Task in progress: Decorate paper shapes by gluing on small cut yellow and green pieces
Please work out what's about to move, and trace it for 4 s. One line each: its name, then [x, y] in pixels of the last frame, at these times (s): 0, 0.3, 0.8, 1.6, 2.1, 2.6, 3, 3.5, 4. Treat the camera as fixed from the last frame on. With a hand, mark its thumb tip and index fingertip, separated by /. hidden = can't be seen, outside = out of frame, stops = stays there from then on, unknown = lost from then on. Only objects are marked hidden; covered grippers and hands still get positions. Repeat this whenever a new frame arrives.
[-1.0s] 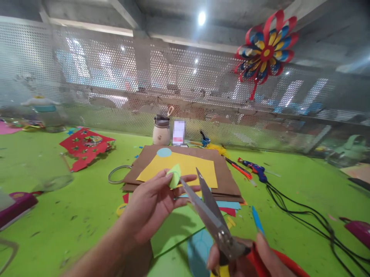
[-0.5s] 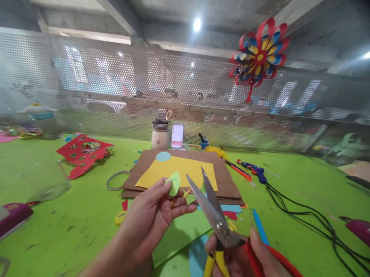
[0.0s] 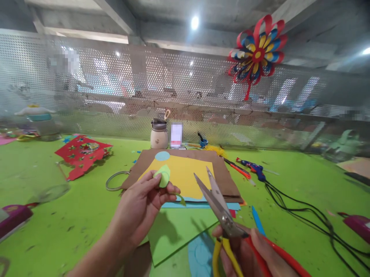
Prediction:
scissors with red and yellow handles: hidden [244, 210] [212, 215] [214, 221] [210, 224] stops
small rounded light green paper piece: [163, 176] [188, 205] [180, 184] [184, 192] stops
thin curved green paper scrap: [182, 200] [191, 223] stops
left hand: [167, 179]/[169, 183] [190, 203]/[189, 207] [182, 186]/[179, 188] [192, 195]/[181, 195] [192, 194]/[181, 202] [191, 195]/[185, 204] [192, 194]/[183, 205] stops

